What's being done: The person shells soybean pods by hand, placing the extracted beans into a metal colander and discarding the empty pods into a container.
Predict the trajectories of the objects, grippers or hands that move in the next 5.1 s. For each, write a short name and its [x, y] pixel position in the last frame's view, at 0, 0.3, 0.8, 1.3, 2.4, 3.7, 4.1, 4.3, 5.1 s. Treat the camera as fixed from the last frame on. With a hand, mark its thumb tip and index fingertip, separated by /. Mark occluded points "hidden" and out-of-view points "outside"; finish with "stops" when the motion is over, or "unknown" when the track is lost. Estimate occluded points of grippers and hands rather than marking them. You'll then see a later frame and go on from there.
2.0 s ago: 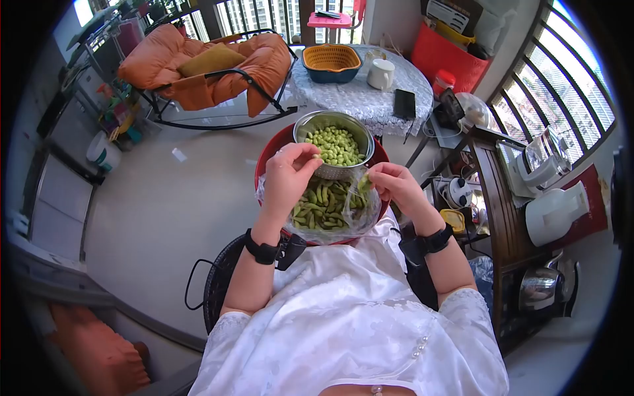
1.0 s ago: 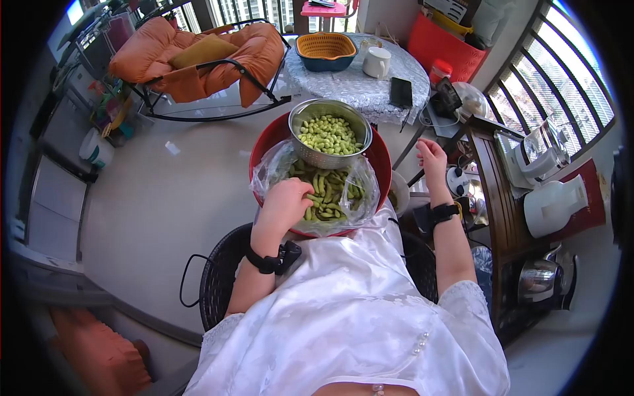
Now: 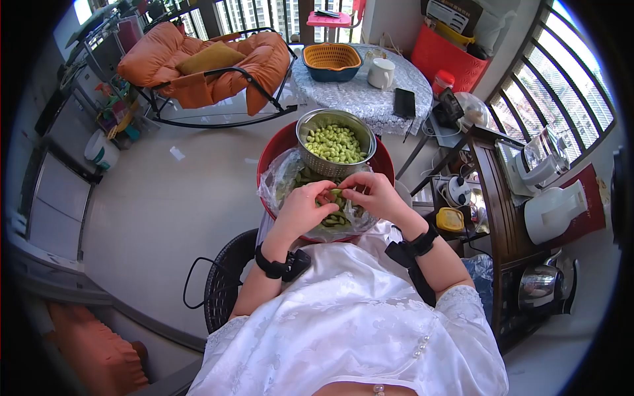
green soybean pod: [335, 192] [337, 189] [338, 190] [341, 190] [344, 194] [328, 195] [320, 195] [322, 193] [333, 212]
left hand: [334, 203]/[336, 191] [333, 198]/[332, 191] [337, 201]/[332, 195] [337, 202]/[334, 200] [340, 198]/[336, 199] [328, 181]/[326, 194] [320, 176]/[319, 193] [320, 179]/[320, 194] [329, 211]/[332, 205]
right hand: [347, 195]/[344, 191] [345, 192]/[344, 184] [343, 193]/[342, 197] [343, 196]/[347, 197] [344, 199]/[350, 199] [334, 197]/[330, 191] [357, 155]/[357, 153] [358, 149]/[359, 142] [348, 223]/[345, 215]

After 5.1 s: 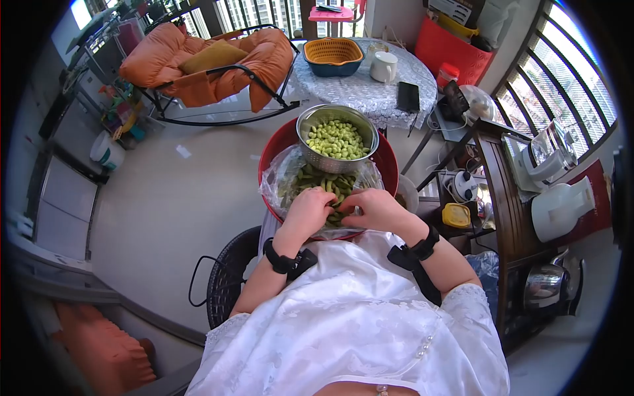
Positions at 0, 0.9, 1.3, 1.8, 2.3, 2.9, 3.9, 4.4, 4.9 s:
green soybean pod: [335, 209] [349, 202] [417, 153] hidden hidden hidden hidden hidden hidden
left hand: [331, 209]/[334, 202] [332, 210]/[330, 206] [335, 211]/[331, 208] [331, 207]/[329, 204] [343, 201]/[340, 197] [347, 201]/[346, 192] [347, 204]/[344, 201] [345, 201]/[343, 198] [337, 187]/[342, 197]
right hand: [350, 220]/[347, 212] [354, 209]/[351, 200] [416, 159]/[413, 155] [428, 174]/[433, 170] [382, 170]/[376, 163] [353, 193]/[349, 186] [352, 198]/[354, 199] [350, 197]/[352, 196] [347, 198]/[349, 197]

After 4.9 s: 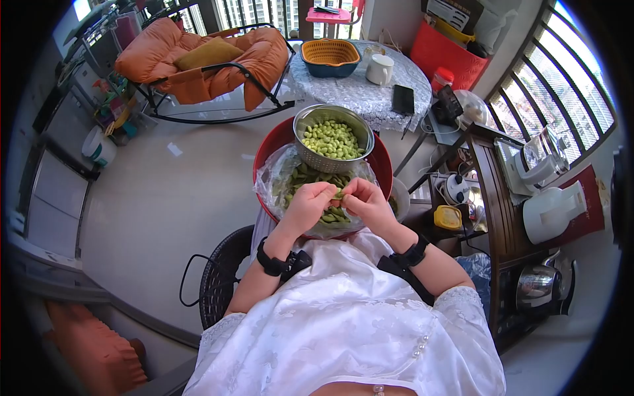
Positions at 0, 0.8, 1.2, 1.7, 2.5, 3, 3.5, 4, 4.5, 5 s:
green soybean pod: [338, 195] [335, 190] [339, 189] [370, 172] [408, 151] hidden hidden hidden hidden hidden
left hand: [334, 187]/[337, 197] [335, 187]/[326, 195] [338, 187]/[334, 195] [326, 180]/[325, 188] [312, 206]/[315, 201] [317, 207]/[318, 200] [333, 188]/[329, 181] [337, 191]/[335, 181] [339, 193]/[334, 189] [336, 196]/[337, 188]
right hand: [343, 198]/[345, 197] [339, 194]/[334, 189] [346, 186]/[337, 186] [355, 135]/[354, 127] [410, 151]/[410, 150] [411, 179]/[414, 178] [383, 162]/[378, 158] [347, 186]/[344, 185] [347, 188]/[346, 188] [345, 190]/[347, 190]

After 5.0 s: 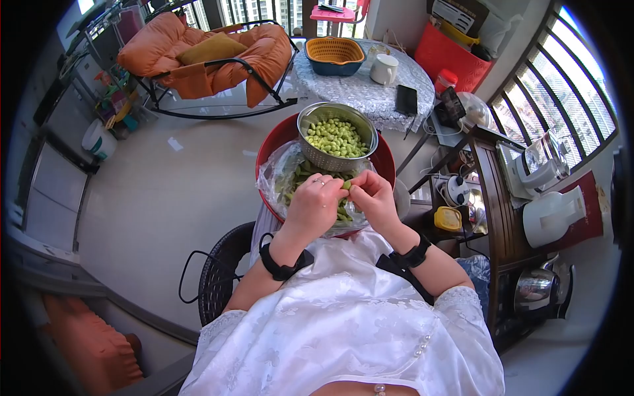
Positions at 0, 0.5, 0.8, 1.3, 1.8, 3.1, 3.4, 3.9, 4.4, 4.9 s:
green soybean pod: [347, 185] [338, 185] [336, 186] [336, 182] [338, 184] [345, 191] [382, 160] [416, 170] hidden hidden
left hand: [340, 194]/[341, 186] [332, 181]/[332, 188] [329, 179]/[332, 188] [335, 181]/[333, 190] [337, 181]/[336, 190] [344, 188]/[346, 197] [322, 179]/[319, 179] [306, 207]/[303, 199] [316, 195]/[313, 188] [340, 188]/[339, 188]
right hand: [349, 188]/[351, 188] [343, 190]/[344, 189] [342, 191]/[343, 189] [340, 188]/[337, 182] [340, 188]/[335, 185] [349, 194]/[345, 186] [396, 161]/[393, 157] [420, 170]/[420, 169] [421, 166]/[422, 165] [359, 189]/[355, 179]

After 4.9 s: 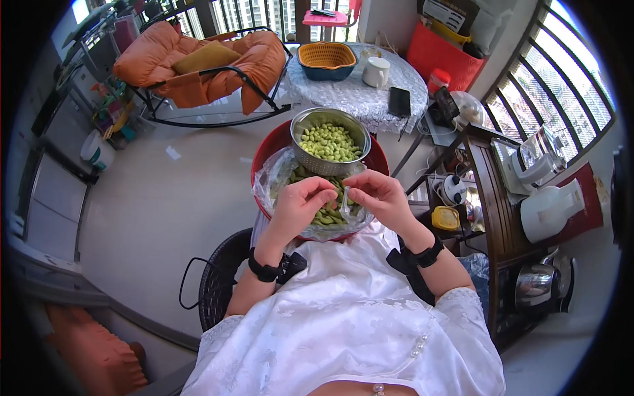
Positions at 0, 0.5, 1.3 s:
green soybean pod: [328, 195] [339, 192] [340, 188]

